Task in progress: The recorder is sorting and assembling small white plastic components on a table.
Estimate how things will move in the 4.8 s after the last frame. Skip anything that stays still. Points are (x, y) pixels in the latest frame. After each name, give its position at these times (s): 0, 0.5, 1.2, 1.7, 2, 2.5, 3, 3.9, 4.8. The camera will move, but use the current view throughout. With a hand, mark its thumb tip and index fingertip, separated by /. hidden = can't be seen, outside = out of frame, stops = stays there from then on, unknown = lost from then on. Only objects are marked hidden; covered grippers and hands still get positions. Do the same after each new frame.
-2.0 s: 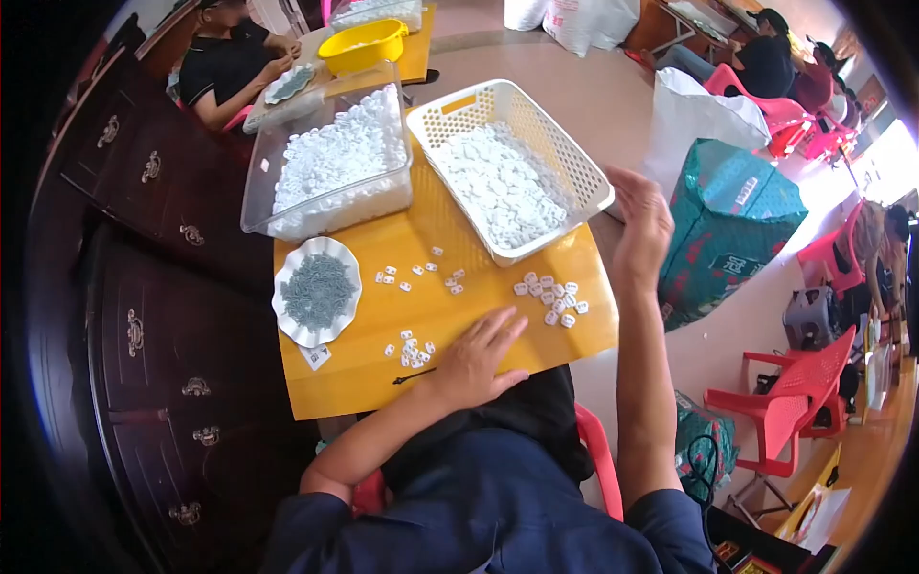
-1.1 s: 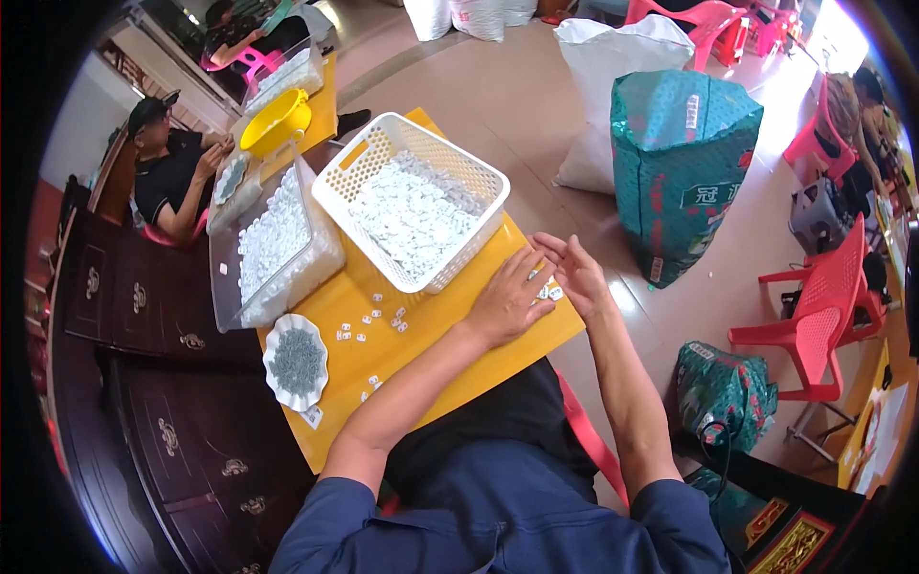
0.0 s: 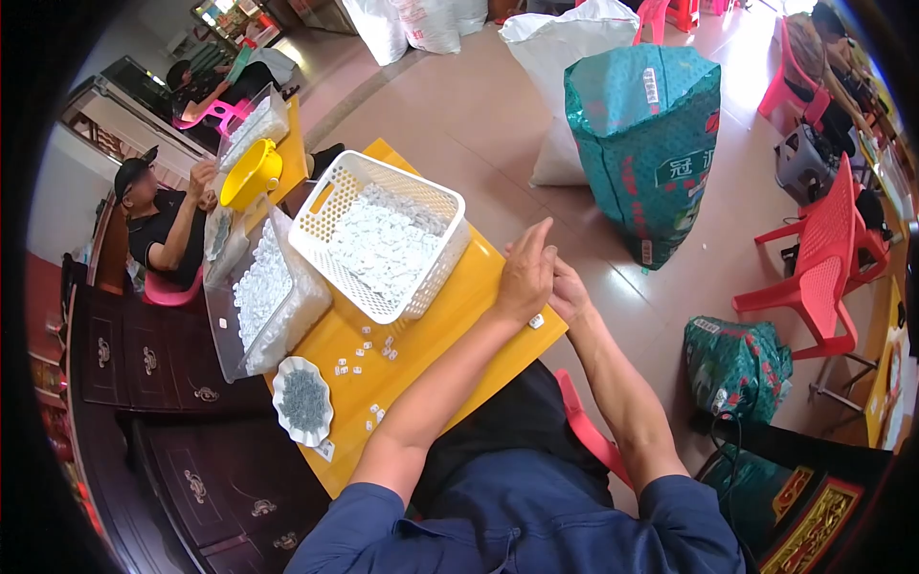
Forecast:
bunch of assembled white plastic pieces: (534, 291) (545, 290) (553, 296) (552, 296) (586, 277) (433, 181) hidden hidden hidden
thin black pointed tool: (380, 441) (380, 441) (380, 441) (380, 441) (380, 441) (380, 441) (380, 441) (364, 414) (354, 402)
left hand: (551, 249)/(547, 221) (530, 332)/(515, 288) (546, 284)/(546, 269) (533, 281)/(535, 273) (500, 333)/(502, 323) (488, 407)/(489, 396) (403, 447)/(389, 436) (375, 417)/(371, 417) (364, 411)/(362, 415)
right hand: (550, 247)/(522, 245) (560, 254)/(526, 254) (557, 260)/(531, 261) (554, 266)/(537, 270) (592, 252)/(578, 246) (425, 139)/(415, 135) (410, 356)/(392, 356) (425, 366)/(415, 362) (415, 360)/(409, 355)

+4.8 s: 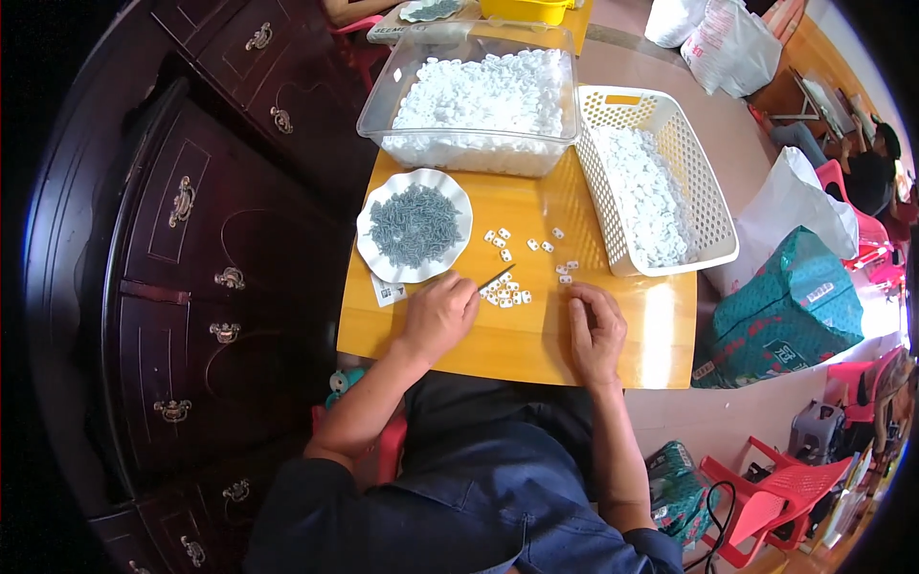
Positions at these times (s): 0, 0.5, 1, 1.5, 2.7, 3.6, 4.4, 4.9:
thin black pointed tool: (490, 283) (489, 277) (511, 283) (527, 280) (471, 286) (464, 292) stops
small white two-hole plastic piece: (505, 255) (508, 257) (545, 270) (553, 286) stops
left hand: (472, 293)/(467, 296) (473, 287)/(468, 290) (494, 293)/(486, 298) (509, 287)/(501, 288) (458, 303)/(451, 302) (514, 127)/(496, 89) (497, 85)/(476, 70) (495, 92)/(477, 78)

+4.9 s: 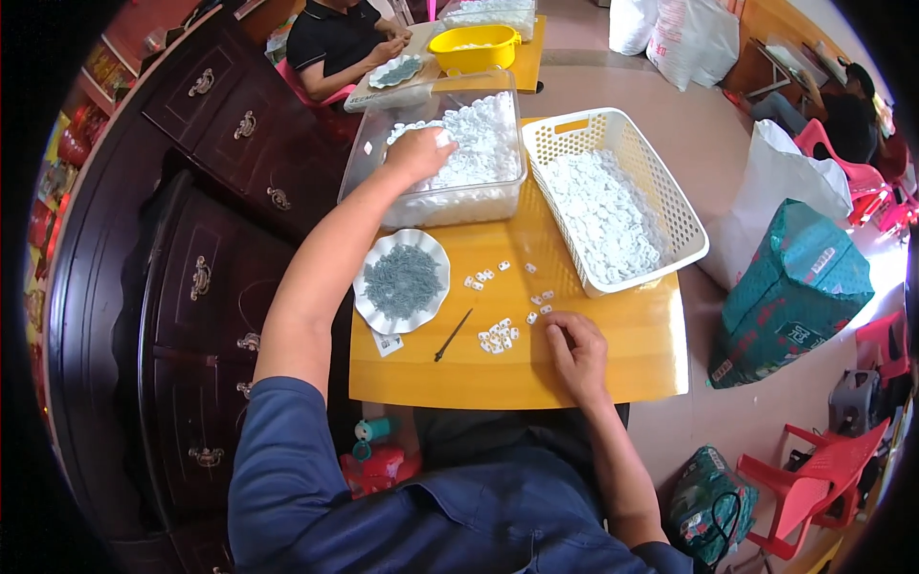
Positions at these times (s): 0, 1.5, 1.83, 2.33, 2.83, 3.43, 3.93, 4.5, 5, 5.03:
handful of white two-hole plastic pieces: (442, 139) (535, 296) (530, 302) (532, 304) (524, 311) (509, 311) (514, 308) (517, 313) stops
left hand: (456, 147)/(440, 136) (529, 309)/(532, 277) (503, 312)/(524, 277) (508, 332)/(524, 311) (497, 334)/(509, 313) (472, 344)/(479, 321) (414, 309)/(413, 291) (412, 304)/(412, 294) (405, 298)/(404, 292) (406, 297)/(405, 291)
right hand: (555, 327)/(553, 323) (558, 326)/(560, 315) (551, 324)/(553, 306) (559, 329)/(561, 313) (546, 339)/(541, 316) (526, 339)/(524, 316) (509, 355)/(509, 326) (519, 367)/(519, 334) (400, 476)/(371, 459) (393, 503)/(362, 492)

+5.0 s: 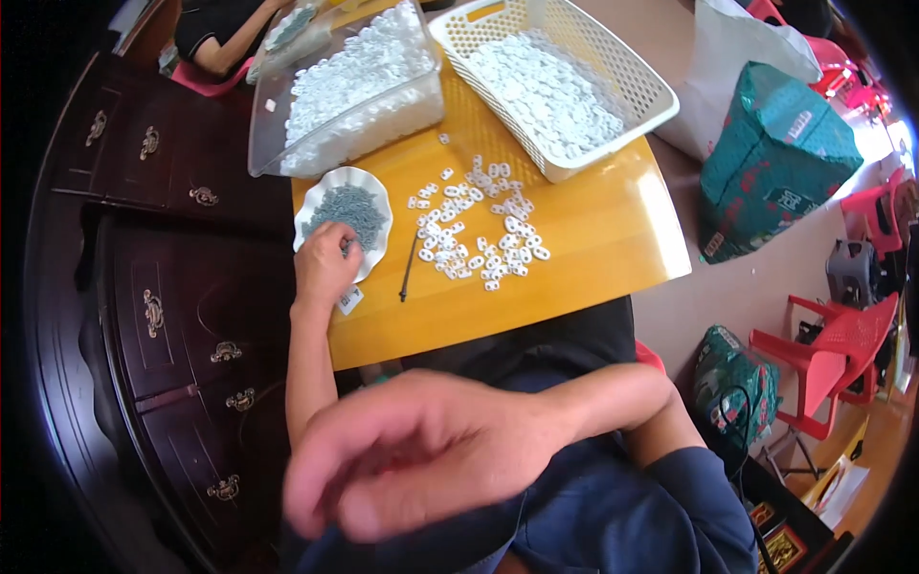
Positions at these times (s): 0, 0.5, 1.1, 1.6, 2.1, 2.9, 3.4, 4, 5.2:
left hand: (351, 245)/(348, 240) (346, 241)/(343, 236) (342, 239)/(342, 236) (349, 235)/(330, 209) (320, 235)/(306, 210) (310, 233)/(314, 220) (316, 235)/(317, 215) (332, 243)/(332, 221) (330, 231)/(332, 219)

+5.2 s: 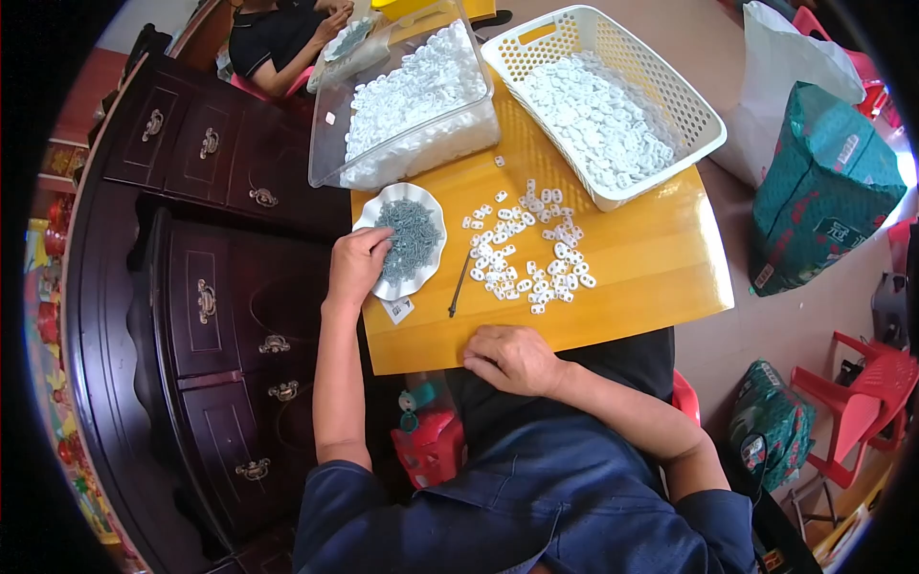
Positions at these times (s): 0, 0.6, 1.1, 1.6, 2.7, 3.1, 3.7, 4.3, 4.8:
pinch of small gray pins: hidden (392, 237) (498, 244) (530, 247) (529, 252) (529, 252) (535, 248) (527, 234) hidden
left hand: (387, 241)/(390, 230) (390, 241)/(393, 229) (489, 246)/(493, 237) (521, 251)/(525, 241) (454, 258)/(452, 258) (515, 249)/(513, 247) (530, 247)/(525, 248) (517, 242)/(512, 238) (529, 312)/(521, 301)
right hand: (472, 363)/(475, 357) (471, 363)/(474, 358) (471, 365)/(474, 358) (469, 363)/(471, 356) (477, 369)/(480, 363) (505, 363)/(506, 359) (505, 365)/(507, 360) (507, 357)/(507, 353) (543, 311)/(533, 321)

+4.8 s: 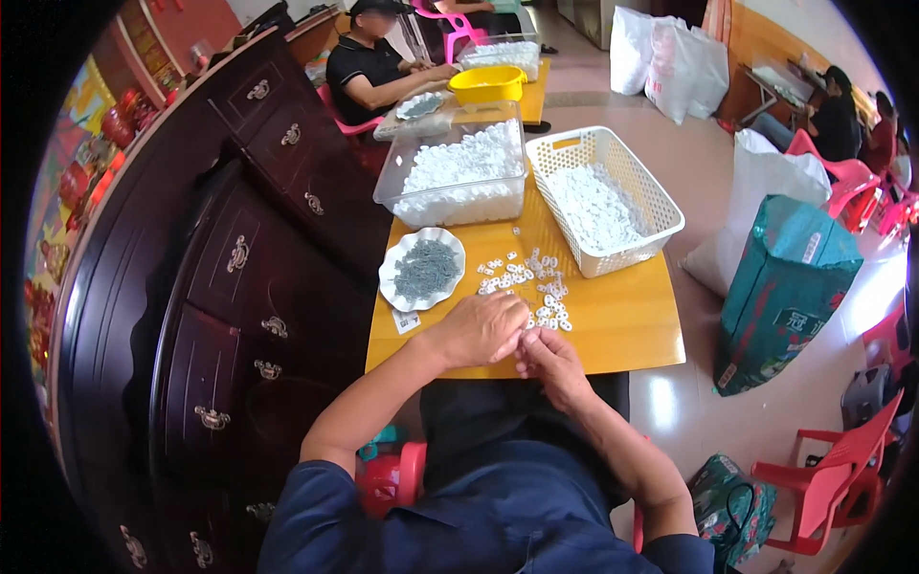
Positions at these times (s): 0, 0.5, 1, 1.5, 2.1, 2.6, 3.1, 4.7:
left hand: (518, 333)/(514, 322) (509, 398)/(507, 389) (507, 401)/(501, 397) (507, 396)/(503, 395) (508, 386)/(504, 386) (507, 384)/(508, 390) (504, 389)/(503, 389) (531, 417)/(528, 418)
right hand: (528, 336)/(518, 346) (522, 386)/(517, 393) (519, 389)/(515, 393) (521, 386)/(518, 390) (517, 387)/(516, 390) (516, 393)/(519, 389) (514, 390)/(514, 395) (538, 315)/(544, 313)

